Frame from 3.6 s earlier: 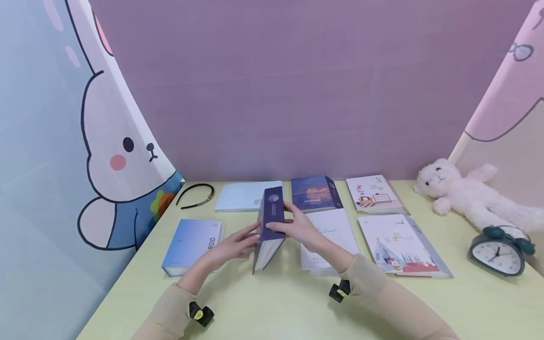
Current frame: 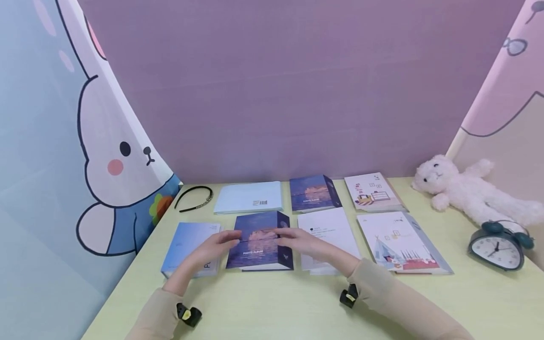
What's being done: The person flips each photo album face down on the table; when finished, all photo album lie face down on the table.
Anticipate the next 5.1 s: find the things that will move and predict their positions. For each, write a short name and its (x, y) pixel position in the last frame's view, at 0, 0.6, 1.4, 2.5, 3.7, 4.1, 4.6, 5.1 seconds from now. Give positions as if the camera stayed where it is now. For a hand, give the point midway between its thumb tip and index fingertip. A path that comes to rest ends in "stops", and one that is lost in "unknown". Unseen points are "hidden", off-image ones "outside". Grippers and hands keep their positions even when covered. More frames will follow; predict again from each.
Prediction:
blue gradient Polaroid photo album: (192, 249) (192, 249) (192, 249) (192, 250) (191, 235) (194, 233) (207, 232) (210, 232)
left hand: (238, 236) (215, 222) (178, 218) (178, 236) (170, 217) (175, 215) (194, 224) (198, 229)
right hand: (273, 235) (249, 227) (217, 235) (203, 252) (190, 232) (194, 226) (201, 221) (208, 221)

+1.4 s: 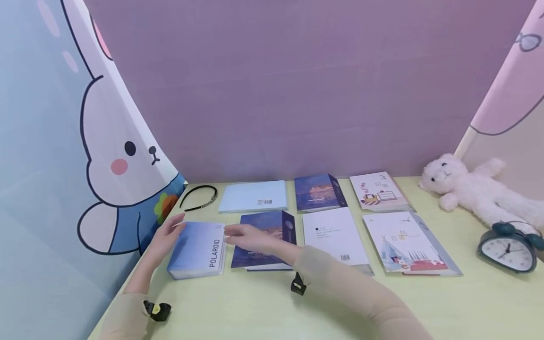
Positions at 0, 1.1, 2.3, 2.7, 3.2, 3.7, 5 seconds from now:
blue gradient Polaroid photo album: (198, 248) (198, 249) (197, 235) (199, 232) (212, 232) (215, 232) hidden
left hand: (183, 218) (183, 236) (175, 216) (181, 214) (199, 223) (203, 229) unknown
right hand: (222, 235) (209, 252) (195, 231) (199, 226) (206, 220) (213, 221) unknown

